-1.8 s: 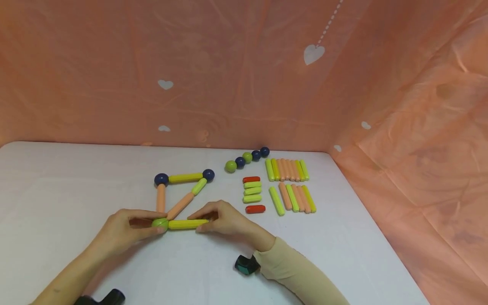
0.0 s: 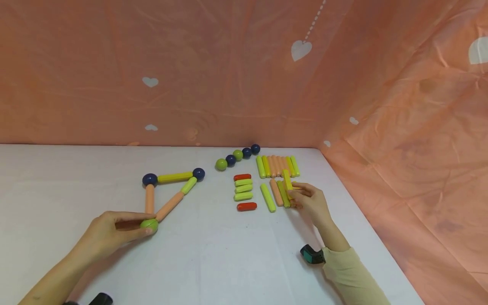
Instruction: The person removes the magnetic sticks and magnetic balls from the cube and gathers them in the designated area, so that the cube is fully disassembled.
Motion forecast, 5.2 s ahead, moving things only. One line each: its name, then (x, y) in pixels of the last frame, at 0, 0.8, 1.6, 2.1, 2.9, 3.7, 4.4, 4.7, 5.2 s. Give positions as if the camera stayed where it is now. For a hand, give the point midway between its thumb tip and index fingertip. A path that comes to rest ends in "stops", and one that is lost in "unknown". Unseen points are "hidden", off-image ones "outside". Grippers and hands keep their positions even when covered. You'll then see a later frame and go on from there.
long yellow magnetic stick: (289, 184) (306, 194) stops
green magnetic ball: (149, 226) (150, 226) (159, 237) (159, 237) (159, 237) (161, 238) (207, 214) stops
long peach magnetic stick: (169, 207) (169, 207) (169, 207) (169, 207) (169, 207) (174, 210) (186, 203) stops
long peach magnetic stick: (150, 201) (150, 201) (150, 201) (150, 201) (150, 201) (151, 213) (178, 220) stops
short lime magnetic stick: (189, 186) (189, 186) (189, 186) (189, 186) (189, 186) (188, 189) (162, 189) stops
dark blue magnetic ball: (150, 180) (150, 180) (150, 180) (148, 190) (146, 189) (145, 192) (148, 225) stops
dark blue magnetic ball: (198, 174) (198, 174) (198, 174) (198, 174) (198, 174) (194, 176) (149, 179) stops
long yellow magnetic stick: (175, 177) (175, 177) (175, 177) (175, 177) (175, 177) (171, 183) (149, 200) stops
left hand: (150, 226) (151, 224) (150, 218) (149, 190) (151, 188) (150, 192) (148, 220) (163, 224) (163, 225)
right hand: (287, 189) (306, 196) (275, 189) (258, 195) (196, 211) (159, 236) (196, 213) (199, 215) (200, 215)

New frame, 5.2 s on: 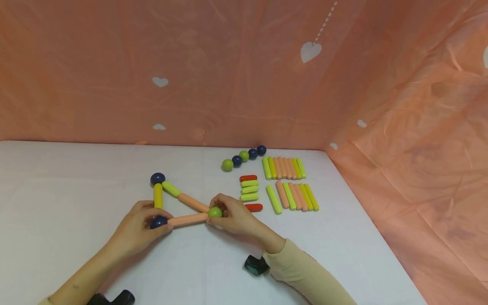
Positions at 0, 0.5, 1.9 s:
green magnetic ball: (215, 213) (218, 210) (215, 151)
right hand: (206, 215) (207, 210) (210, 150)

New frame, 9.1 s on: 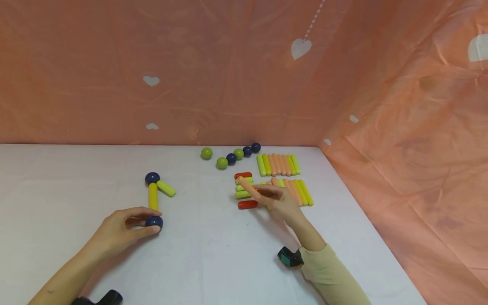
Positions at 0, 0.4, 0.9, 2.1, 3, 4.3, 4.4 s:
long peach magnetic stick: (251, 190) (282, 182) (307, 183) (310, 192) stops
short lime magnetic stick: (166, 189) (166, 189) (166, 189) (177, 196) (177, 196) (204, 194) (214, 197)
dark blue magnetic ball: (154, 224) (154, 223) (154, 224) (161, 233) stops
dark blue magnetic ball: (152, 179) (152, 179) (152, 179) (164, 185) stops
long yellow magnetic stick: (153, 199) (153, 199) (153, 199) (163, 206) stops
left hand: (158, 222) (157, 222) (158, 222) (165, 233) (164, 225) stops
right hand: (251, 191) (283, 186) (306, 186) (263, 162) (181, 185) (196, 192) (207, 195)

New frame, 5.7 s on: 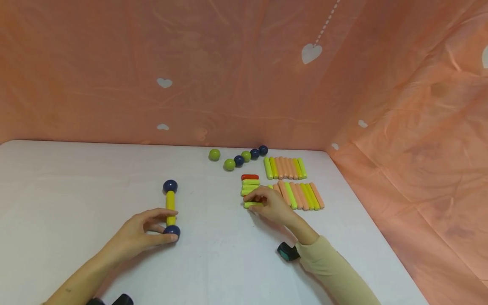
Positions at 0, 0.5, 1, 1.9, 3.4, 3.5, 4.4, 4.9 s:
dark blue magnetic ball: (172, 232) (168, 235) (168, 235) (174, 242) (211, 208) (211, 208) (217, 171) (206, 163)
dark blue magnetic ball: (170, 186) (170, 186) (170, 186) (162, 193) (156, 215) stops
long yellow magnetic stick: (171, 208) (168, 209) (168, 209) (167, 218) (184, 215) stops
left hand: (173, 226) (163, 202) (164, 187) (163, 193) (168, 217) stops
right hand: (243, 205) (233, 205) (187, 223) (172, 241) (198, 214) (198, 213) (210, 170) (198, 162)

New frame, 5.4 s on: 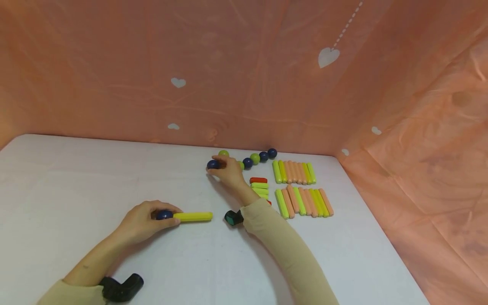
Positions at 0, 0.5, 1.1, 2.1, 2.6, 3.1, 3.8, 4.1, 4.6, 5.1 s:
long yellow magnetic stick: (193, 217) (193, 217) (193, 217) (194, 218) (224, 210) (273, 198) (321, 188) (328, 191) (330, 198) hidden
right hand: (206, 164) (211, 169) (199, 214) (197, 220) (226, 212) (275, 200) (321, 190) (328, 194) (330, 202) (313, 190)

